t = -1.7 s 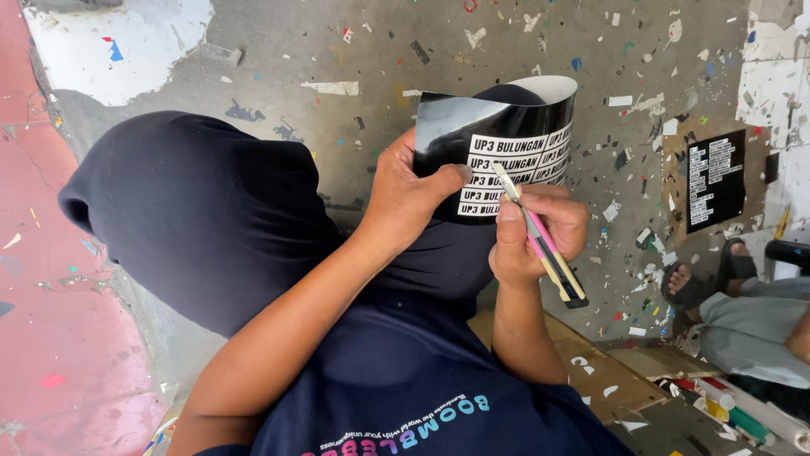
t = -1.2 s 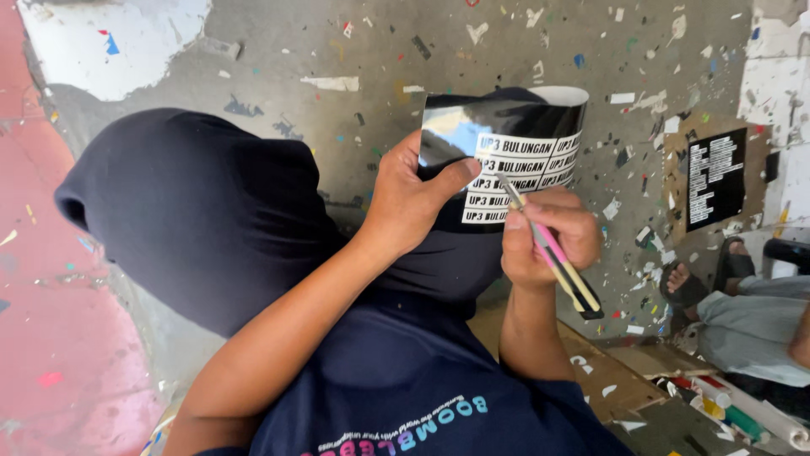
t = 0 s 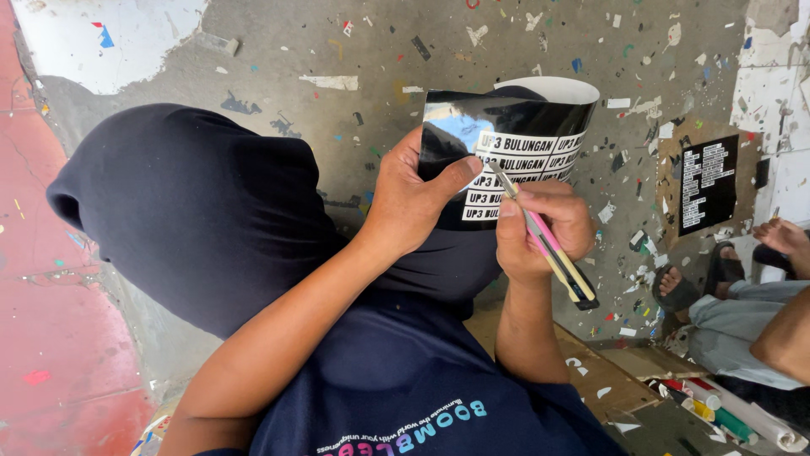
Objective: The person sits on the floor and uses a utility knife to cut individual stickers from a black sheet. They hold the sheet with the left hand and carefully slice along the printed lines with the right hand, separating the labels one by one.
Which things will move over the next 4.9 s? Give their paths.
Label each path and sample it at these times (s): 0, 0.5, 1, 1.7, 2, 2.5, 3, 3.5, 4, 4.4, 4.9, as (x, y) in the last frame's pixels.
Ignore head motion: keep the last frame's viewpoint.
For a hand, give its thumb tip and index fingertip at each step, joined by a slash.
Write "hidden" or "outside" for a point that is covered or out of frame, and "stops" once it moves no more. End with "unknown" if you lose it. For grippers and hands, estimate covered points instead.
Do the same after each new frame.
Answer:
black sticker sheet with white labels: (509, 153) (503, 163) (499, 176) (506, 190) (505, 193) (504, 197) (509, 198) (506, 194) (507, 189) (507, 191) (507, 183)
pink and yellow utility knife: (545, 241) (536, 251) (537, 267) (544, 280) (543, 285) (544, 288) (547, 288) (546, 284) (549, 280) (547, 279) (550, 271)
left hand: (476, 162)/(476, 144) (467, 176)/(467, 156) (467, 191)/(466, 171) (477, 207)/(476, 184) (477, 209)/(477, 190) (471, 212)/(470, 195) (480, 215)/(480, 193) (478, 211)/(477, 189) (476, 207)/(476, 181) (479, 208)/(478, 184) (479, 197)/(479, 171)
right hand: (510, 195)/(530, 194) (495, 208)/(516, 207) (499, 222)/(517, 223) (508, 238)/(528, 237) (507, 243)/(526, 242) (507, 246)/(525, 245) (510, 242)/(529, 244) (508, 244)/(527, 243) (512, 238)/(530, 237) (508, 237)/(527, 237) (510, 231)/(529, 231)

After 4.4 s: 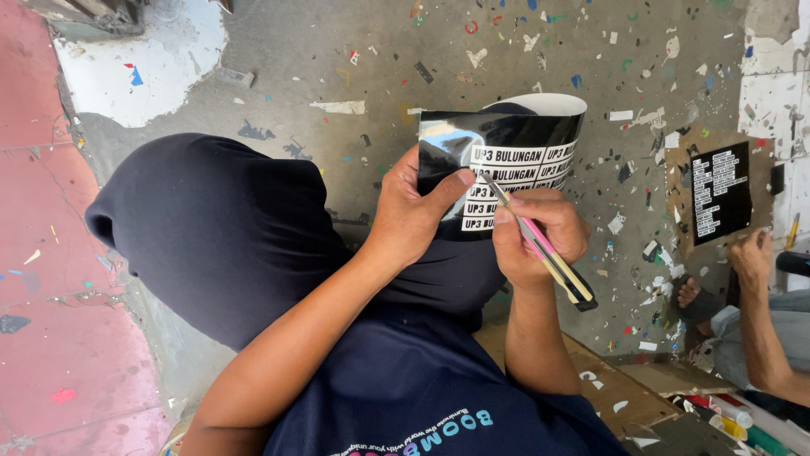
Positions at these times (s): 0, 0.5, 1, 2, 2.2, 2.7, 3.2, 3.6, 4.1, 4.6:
black sticker sheet with white labels: (501, 165) (501, 156) (502, 155) (509, 153) (508, 151) (530, 143) (527, 134) stops
pink and yellow utility knife: (542, 243) (544, 234) (549, 233) (556, 230) (559, 229) (576, 229) (586, 223) (582, 219) stops
left hand: (471, 175)/(469, 153) (470, 165)/(469, 141) (473, 169)/(470, 143) (477, 165)/(476, 141) (478, 158)/(479, 131) (517, 175)/(517, 138) (366, 98)/(387, 119) (365, 94)/(382, 111) (382, 100)/(418, 105) (394, 128)/(408, 148)
right hand: (501, 203)/(520, 202) (502, 197)/(520, 195) (510, 197)/(529, 195) (516, 195)/(534, 193) (519, 195)/(537, 193) (537, 193)/(558, 189) (548, 189)/(569, 182) (548, 187)/(567, 182) (550, 182)/(569, 176) (547, 181)/(562, 175)

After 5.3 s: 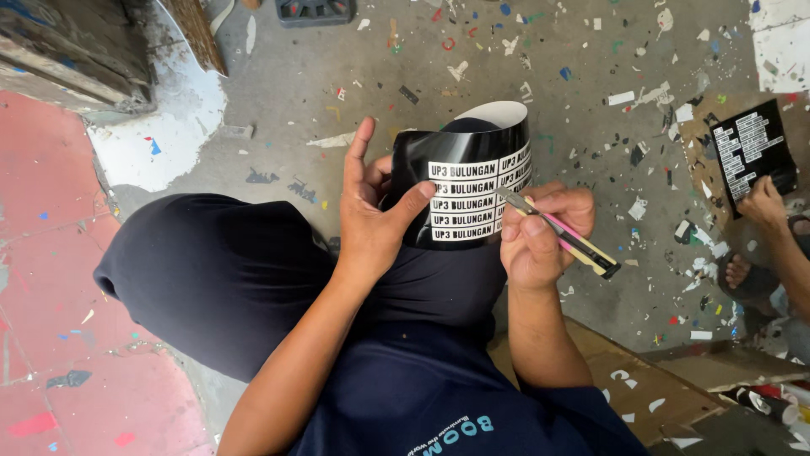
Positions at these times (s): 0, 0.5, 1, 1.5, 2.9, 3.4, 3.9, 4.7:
black sticker sheet with white labels: (462, 179) (446, 185) (458, 185) (462, 194) (452, 175) (463, 171) stops
pink and yellow utility knife: (559, 232) (555, 260) (531, 250) (552, 257) (523, 259) (524, 252) stops
left hand: (427, 190)/(368, 123) (417, 190)/(355, 118) (387, 183)/(335, 132) (409, 173)/(411, 156) (445, 217)/(438, 184) (449, 211)/(447, 186) stops
right hand: (534, 218)/(545, 202) (528, 227)/(549, 219) (505, 220)/(519, 211) (525, 230)/(541, 220) (486, 224)/(504, 221) (491, 214)/(505, 212) (488, 210)/(504, 208) (484, 208)/(499, 208)

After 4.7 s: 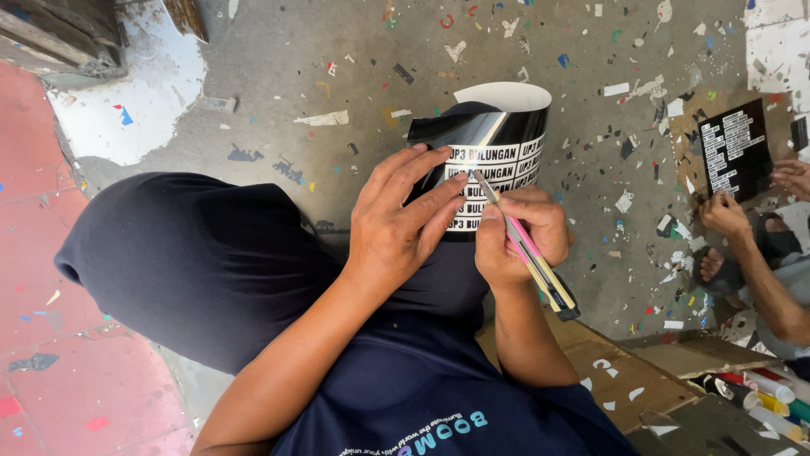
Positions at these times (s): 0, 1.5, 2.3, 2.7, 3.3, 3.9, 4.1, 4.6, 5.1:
black sticker sheet with white labels: (481, 161) (485, 172) (484, 173) (485, 172) (481, 179) (472, 176) (470, 174) (489, 173) (486, 172)
pink and yellow utility knife: (528, 250) (536, 254) (534, 254) (535, 254) (535, 260) (533, 264) (533, 265) (536, 256) (535, 256)
left hand: (459, 202)/(462, 175) (462, 209)/(465, 183) (462, 210)/(466, 184) (462, 210)/(466, 185) (461, 217)/(463, 192) (455, 215)/(454, 191) (452, 215)/(453, 190) (466, 213)/(468, 184) (465, 212)/(465, 183)
right hand: (493, 202)/(509, 203) (499, 208)/(515, 208) (496, 210)/(513, 210) (498, 212)/(515, 212) (497, 217)/(516, 217) (503, 230)/(526, 228) (502, 226)/(523, 226) (507, 219)/(528, 220) (503, 218)/(524, 219)

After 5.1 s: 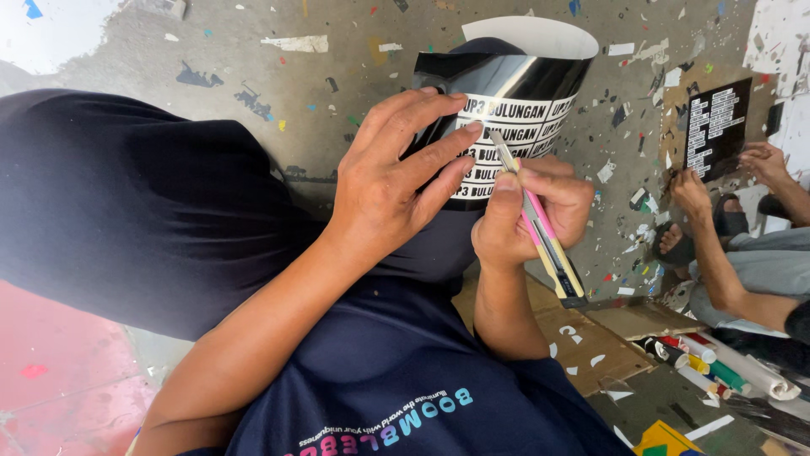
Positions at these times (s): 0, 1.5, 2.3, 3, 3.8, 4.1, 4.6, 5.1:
black sticker sheet with white labels: (502, 114) (499, 105) (493, 98) (490, 100) (494, 103) stops
left hand: (466, 164)/(473, 126) (463, 155)/(471, 116) (459, 150)/(464, 109) (452, 151)/(468, 108) (449, 150)/(472, 113) (453, 152)/(466, 98) (458, 151)/(460, 126) (458, 151)/(461, 128)
right hand: (509, 174)/(532, 178) (506, 163)/(530, 167) (500, 160)/(524, 163) (517, 168)/(537, 169) (522, 175)/(542, 171) (526, 173)/(542, 171) (505, 163)/(527, 165) (503, 161)/(525, 165)

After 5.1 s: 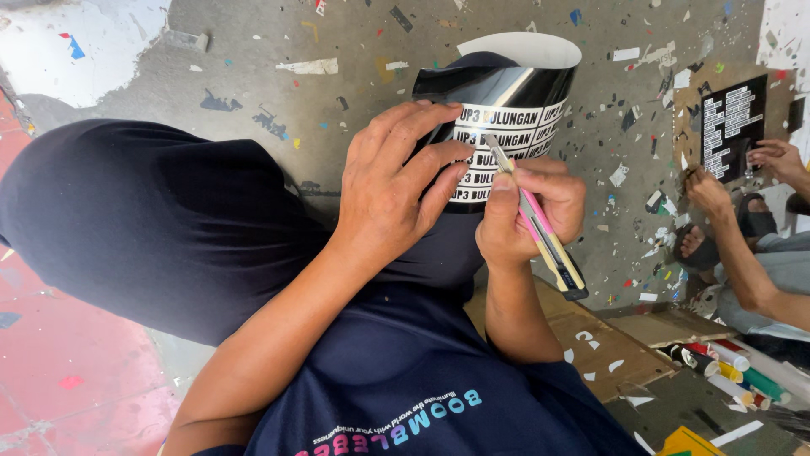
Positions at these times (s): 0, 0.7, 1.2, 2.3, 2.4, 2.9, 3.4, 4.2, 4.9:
black sticker sheet with white labels: (495, 123) (495, 126) (496, 128) (500, 131) (500, 130) (497, 137) (505, 128) (501, 143) (498, 138)
pink and yellow utility knife: (538, 222) (539, 223) (537, 225) (550, 227) (551, 227) (565, 244) (550, 230) (574, 234) (573, 208)
left hand: (462, 167)/(463, 147) (463, 169)/(464, 150) (465, 173)/(465, 151) (466, 175)/(477, 141) (462, 179)/(473, 155) (477, 187)/(472, 150) (479, 186)/(478, 146) (480, 196)/(481, 170) (483, 166)/(483, 129)
right hand: (506, 174)/(527, 177) (509, 177)/(530, 180) (505, 177)/(526, 180) (523, 184)/(544, 188) (523, 183)/(545, 188) (540, 198)/(559, 198) (519, 183)/(540, 185) (547, 194)/(565, 192) (545, 173)/(563, 171)

